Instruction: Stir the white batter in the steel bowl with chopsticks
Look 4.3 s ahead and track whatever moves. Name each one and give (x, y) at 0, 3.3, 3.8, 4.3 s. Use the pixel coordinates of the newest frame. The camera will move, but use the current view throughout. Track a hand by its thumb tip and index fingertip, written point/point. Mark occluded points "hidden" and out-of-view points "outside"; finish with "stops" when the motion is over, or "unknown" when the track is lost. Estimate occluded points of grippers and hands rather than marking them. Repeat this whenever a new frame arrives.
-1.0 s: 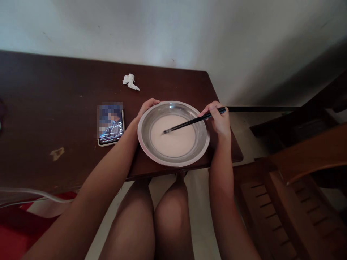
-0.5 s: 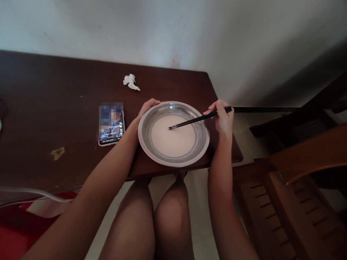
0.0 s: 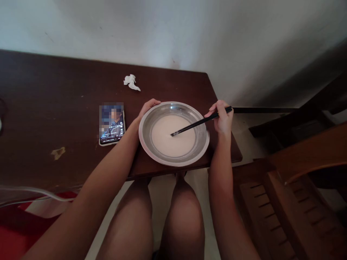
pair of black chopsticks: (202, 121) (215, 139) (213, 143) (202, 142)
right hand: (217, 99)/(209, 111) (244, 121)/(229, 132) (236, 122)/(222, 136) (225, 122)/(215, 135)

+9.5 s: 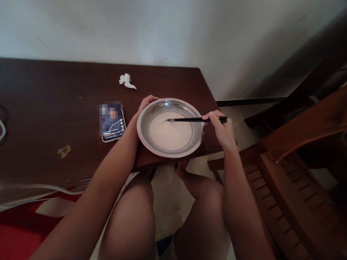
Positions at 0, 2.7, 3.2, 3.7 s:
pair of black chopsticks: (197, 120) (203, 124) (202, 127) (196, 126)

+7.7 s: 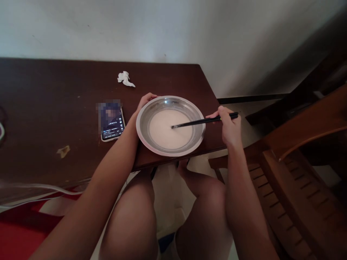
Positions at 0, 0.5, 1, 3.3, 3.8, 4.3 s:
pair of black chopsticks: (204, 121) (205, 124) (194, 126) (202, 119) (204, 124) (193, 125)
right hand: (216, 106)/(208, 120) (216, 107)/(208, 121) (208, 109)/(202, 123) (214, 106)/(205, 119) (215, 106)/(206, 121) (208, 110)/(201, 123)

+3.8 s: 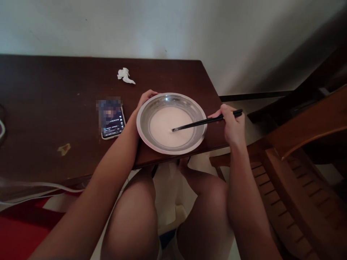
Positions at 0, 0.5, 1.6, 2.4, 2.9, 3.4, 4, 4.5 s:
pair of black chopsticks: (207, 121) (196, 123) (206, 121) (205, 121) (195, 123) (193, 118) (209, 120) (204, 122)
right hand: (219, 103)/(209, 118) (211, 107)/(203, 121) (218, 104)/(208, 119) (216, 105)/(207, 118) (210, 108)/(203, 120) (209, 107)/(202, 118) (220, 103)/(210, 117) (218, 104)/(208, 119)

